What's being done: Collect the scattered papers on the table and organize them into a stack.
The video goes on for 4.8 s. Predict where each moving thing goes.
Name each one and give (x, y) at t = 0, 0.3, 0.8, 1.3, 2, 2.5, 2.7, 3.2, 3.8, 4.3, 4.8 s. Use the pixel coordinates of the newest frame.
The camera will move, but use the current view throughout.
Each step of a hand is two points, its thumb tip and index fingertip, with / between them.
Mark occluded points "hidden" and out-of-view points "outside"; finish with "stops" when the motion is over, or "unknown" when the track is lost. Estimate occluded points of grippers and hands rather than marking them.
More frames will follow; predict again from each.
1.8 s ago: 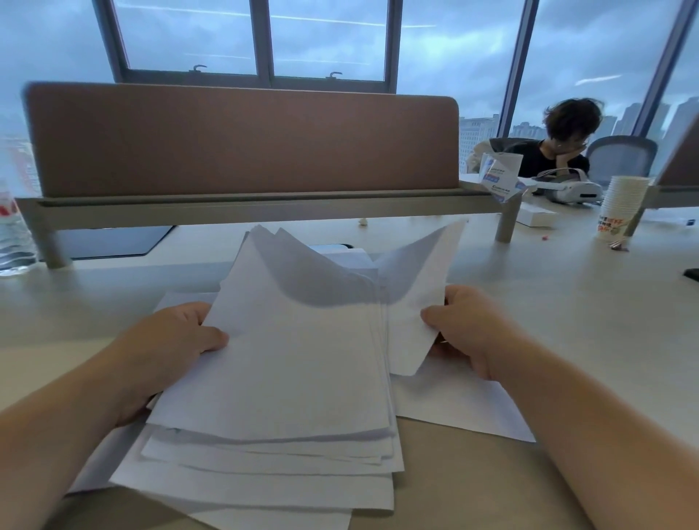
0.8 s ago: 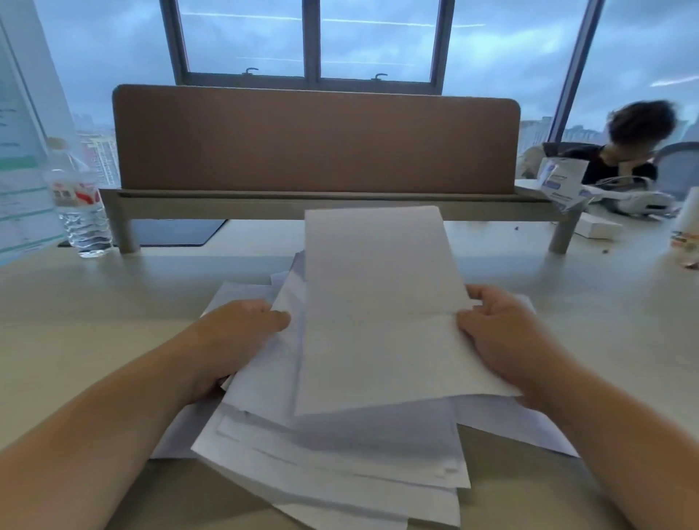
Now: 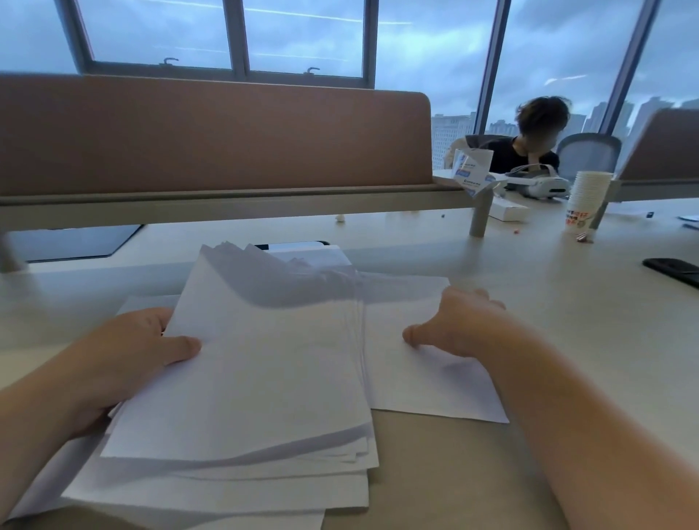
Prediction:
stack of white papers: (251, 366) (255, 366) (257, 365) (258, 364) (255, 347) (275, 374) (271, 360) (224, 314) (242, 321) (246, 332) (213, 355)
white paper sheet: (415, 350) (410, 349) (410, 347) (413, 323) (409, 232) (279, 358) hidden hidden hidden hidden hidden
white paper sheet: hidden hidden hidden hidden (375, 326) (375, 326) (349, 297) (355, 327) (396, 315) (405, 262) (285, 318)
left hand: (196, 348)/(209, 350) (196, 351)/(212, 348) (197, 349)/(214, 348) (197, 346)/(211, 344) (184, 335)/(203, 325) (222, 338)/(223, 345) (202, 348)/(216, 335) (160, 319)/(173, 306) (179, 323)/(194, 310) (177, 325)/(195, 311) (186, 328)/(203, 322)
right hand: (400, 334)/(450, 306) (402, 320)/(440, 280) (439, 276)/(444, 271) (435, 315)/(418, 312) (433, 265)/(428, 264) (349, 314)/(342, 320) (359, 307)/(357, 298) (369, 337)/(394, 327) (436, 258)/(436, 286) (487, 219)/(482, 234) (301, 348)/(289, 346)

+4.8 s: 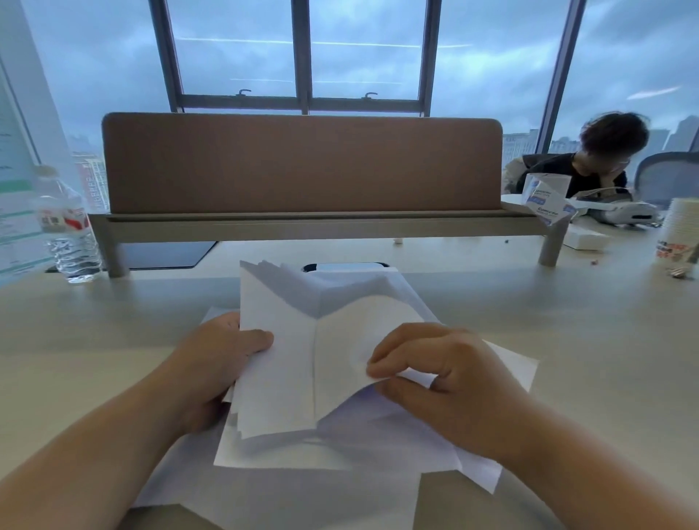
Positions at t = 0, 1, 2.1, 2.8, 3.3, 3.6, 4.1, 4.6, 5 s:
stack of white papers: (289, 372) (327, 354) (320, 336) (320, 336) (326, 350) (294, 412) (335, 373) (282, 312) (296, 311)
white paper sheet: (502, 377) (502, 377) (470, 381) (468, 374) (445, 310) (335, 335) (341, 357) hidden hidden
white paper sheet: hidden hidden hidden hidden hidden (413, 304) (413, 304) (403, 337) (431, 350)
left hand: (267, 343)/(282, 338) (261, 352)/(278, 337) (257, 340)/(273, 324) (254, 337)/(270, 320) (264, 340)/(277, 321) (298, 349)/(308, 338) (284, 377)/(302, 355) (228, 335)/(235, 317) (240, 331)/(251, 314)
right hand: (381, 376)/(369, 373) (403, 340)/(402, 310) (483, 334)/(483, 339) (475, 336)/(462, 336) (470, 284)/(447, 274) (345, 406)/(312, 343) (351, 377)/(326, 339) (429, 349)/(431, 331) (467, 358)/(507, 357)

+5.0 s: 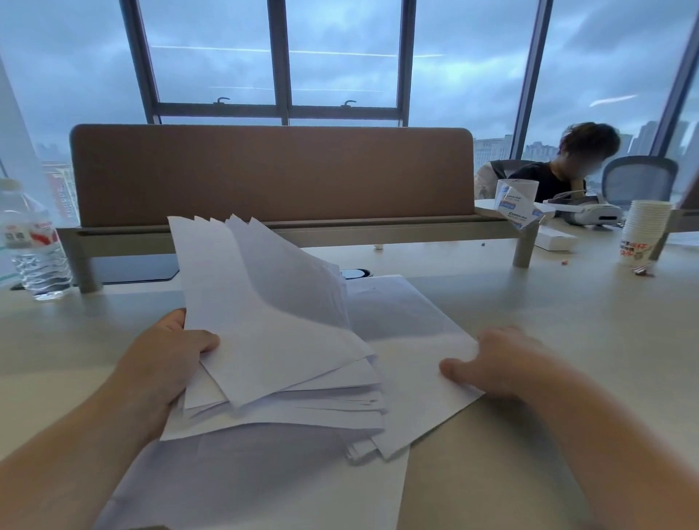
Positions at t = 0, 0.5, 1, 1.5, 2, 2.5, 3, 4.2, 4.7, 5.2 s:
stack of white papers: (273, 322) (289, 334) (290, 342) (311, 352) (278, 378) (312, 364) (294, 340) (316, 361) (319, 366) (271, 384)
white paper sheet: (410, 355) (420, 346) (423, 335) (411, 301) (335, 338) (328, 358) hidden hidden hidden hidden
white paper sheet: hidden hidden hidden hidden (431, 319) (431, 319) (415, 324) (413, 295) (418, 278) (296, 337)
left hand: (217, 345)/(227, 328) (227, 350)/(240, 332) (227, 350)/(237, 334) (244, 357)/(257, 335) (251, 353)/(265, 348) (251, 368)/(268, 350) (228, 354)/(245, 330) (246, 365)/(259, 345) (244, 362)/(262, 349) (254, 355)/(270, 348)
right hand: (444, 361)/(482, 358) (448, 345)/(463, 324) (444, 316)/(442, 334) (445, 293)/(449, 307) (330, 391)/(312, 376) (356, 358)/(337, 329) (431, 357)/(473, 343) (436, 327)/(444, 356) (465, 274)/(466, 310) (318, 398)/(295, 368)

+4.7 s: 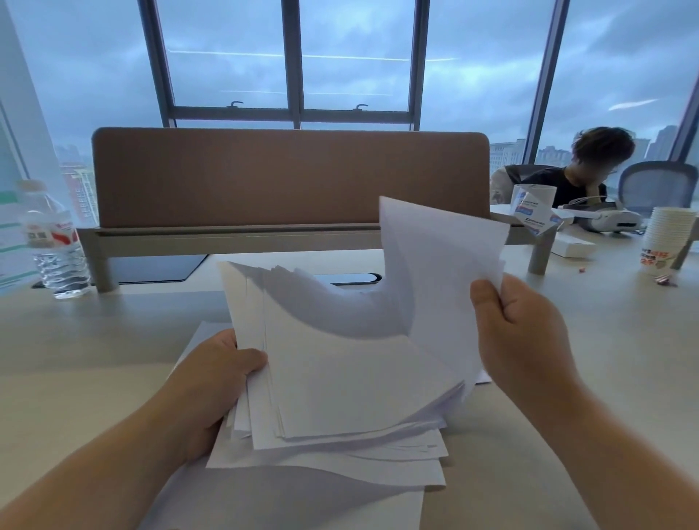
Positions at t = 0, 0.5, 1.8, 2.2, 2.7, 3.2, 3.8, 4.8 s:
stack of white papers: (333, 372) (285, 388) (320, 342) (324, 347) (328, 349) (329, 351) (328, 357) (299, 355)
white paper sheet: (437, 284) (315, 343) hidden hidden hidden hidden hidden hidden
white paper sheet: hidden (432, 329) (424, 329) (425, 328) (415, 308) (402, 314) (438, 305) (374, 352)
left hand: (258, 365)/(276, 352) (269, 358)/(285, 351) (258, 365)/(267, 338) (264, 368)/(273, 342) (265, 366)/(274, 341) (264, 366)/(273, 342) (266, 367)/(274, 344) (268, 368)/(277, 350)
right hand: (484, 281)/(485, 318) (334, 405)/(311, 373) (433, 367)/(469, 358) (437, 369)/(465, 373) (425, 332)/(443, 313) (425, 344)/(413, 361) (480, 288)/(467, 311) (320, 425)/(304, 406)

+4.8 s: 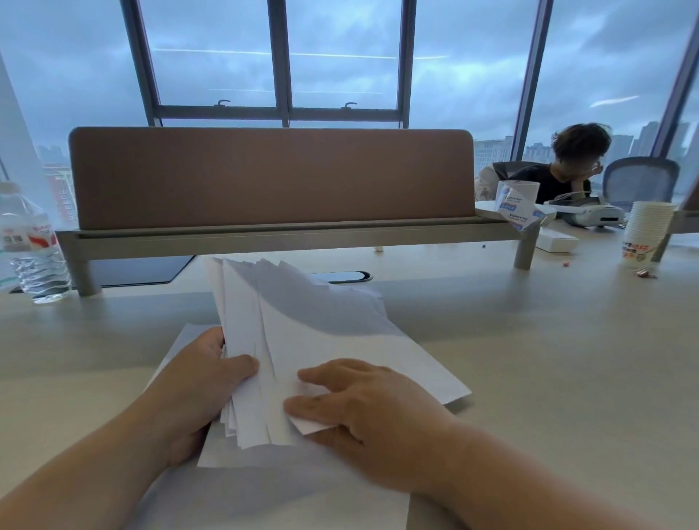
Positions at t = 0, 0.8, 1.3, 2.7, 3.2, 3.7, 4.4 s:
stack of white papers: (284, 355) (288, 321) (265, 314) (293, 334) (303, 344) (311, 350) (297, 353)
white paper sheet: hidden (375, 320) (375, 320) (411, 338) (434, 320) (434, 285) (348, 345)
left hand: (252, 368)/(261, 350) (241, 353)/(242, 323) (219, 342)/(215, 314) (238, 352)/(237, 324) (244, 355)/(245, 332) (247, 358)/(246, 334) (253, 342)/(262, 346)
right hand: (303, 425)/(288, 405) (384, 329)/(382, 295) (369, 387)/(390, 342) (429, 348)/(436, 333) (477, 299)/(474, 296) (472, 271)/(461, 266) (299, 430)/(272, 415)

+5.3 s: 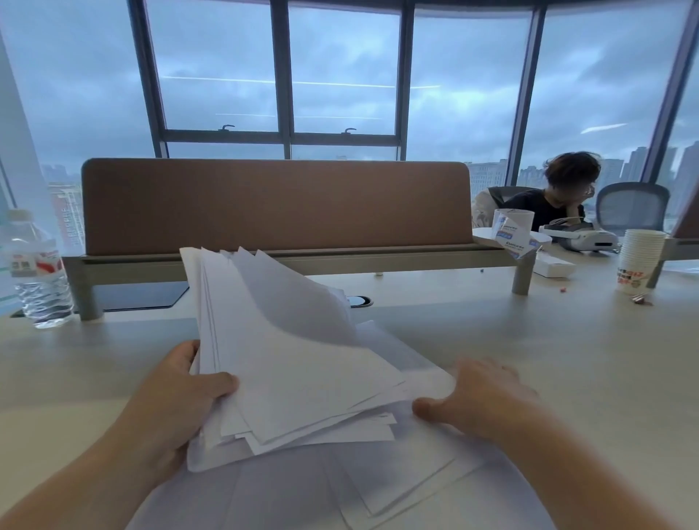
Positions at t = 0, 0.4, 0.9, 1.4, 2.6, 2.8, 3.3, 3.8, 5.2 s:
stack of white papers: (289, 350) (293, 359) (292, 364) (296, 369) (276, 392) (285, 376) (291, 386) (304, 384) (288, 363)
white paper sheet: (410, 410) (413, 393) (417, 392) (429, 359) (309, 341) (309, 376) (314, 377) (318, 389) hidden
white paper sheet: (426, 492) (426, 492) (426, 492) (426, 492) (426, 492) (426, 492) (426, 492) (426, 492) (437, 394)
left hand: (234, 393)/(235, 360) (237, 394)/(236, 363) (240, 392)/(238, 364) (245, 388)/(241, 360) (252, 389)/(246, 364) (268, 390)/(254, 369) (270, 391)/(258, 376) (272, 405)/(261, 383) (245, 377)/(235, 352)
right hand: (411, 401)/(453, 373) (430, 398)/(447, 376) (434, 393)/(432, 395) (482, 315)/(474, 309) (354, 384)/(336, 337) (312, 463)/(293, 399) (307, 485)/(299, 409) (313, 466)/(300, 401) (475, 329)/(468, 341)

